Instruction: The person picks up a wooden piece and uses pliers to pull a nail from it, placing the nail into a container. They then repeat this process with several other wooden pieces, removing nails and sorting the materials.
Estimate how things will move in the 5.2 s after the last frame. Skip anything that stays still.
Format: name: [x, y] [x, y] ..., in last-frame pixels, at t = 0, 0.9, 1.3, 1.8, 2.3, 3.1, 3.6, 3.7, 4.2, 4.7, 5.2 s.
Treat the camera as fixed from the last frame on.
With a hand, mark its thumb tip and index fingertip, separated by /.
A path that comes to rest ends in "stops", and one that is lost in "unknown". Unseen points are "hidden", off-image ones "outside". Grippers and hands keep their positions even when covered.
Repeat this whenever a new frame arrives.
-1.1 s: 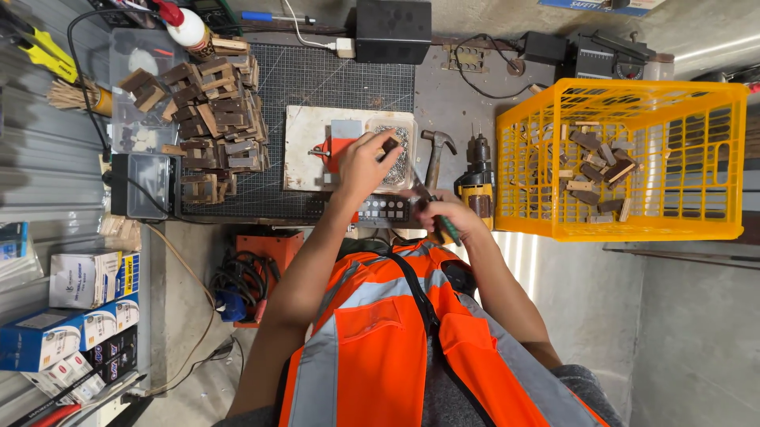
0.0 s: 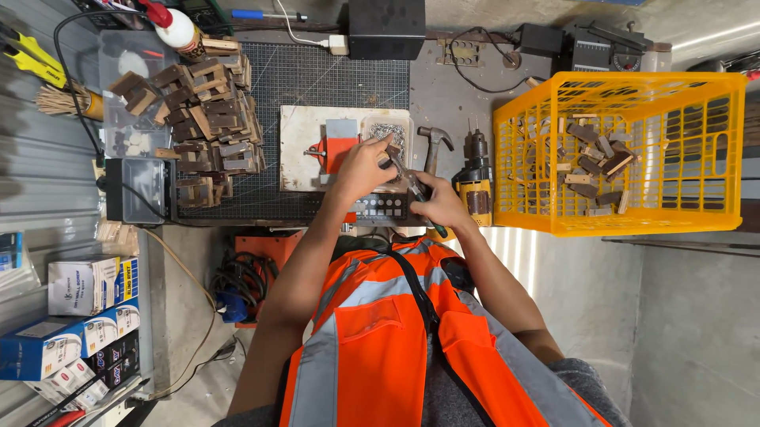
green-handled pliers: [417, 191] [413, 197] [448, 189] [516, 165] [443, 199] [397, 192] [389, 194] [389, 195] [423, 179] [425, 189] [425, 167]
small dark wooden piece: [389, 155] [387, 185] hidden hidden hidden hidden hidden hidden hidden hidden hidden
brown and tan wooden piece: [197, 190] [197, 190] [197, 190] [188, 188] [241, 161] [376, 149] [366, 147] [366, 146] [363, 157] [390, 145] [384, 166]
left hand: [394, 168]/[392, 130] [374, 135]/[392, 133] [345, 130]/[351, 115] [219, 188]/[159, 189] [269, 175]/[232, 146] [375, 142]/[365, 117] [381, 132]/[373, 120] [380, 135]/[370, 119] [376, 158]/[370, 144] [390, 157]/[381, 152] [388, 152]/[398, 163]
right hand: [413, 207]/[407, 178] [407, 208]/[394, 183] [437, 190]/[433, 171] [542, 155]/[517, 136] [439, 204]/[420, 169] [399, 218]/[399, 174] [395, 224]/[386, 184] [396, 224]/[383, 185] [416, 196]/[415, 161] [429, 205]/[409, 182] [425, 186]/[435, 143]

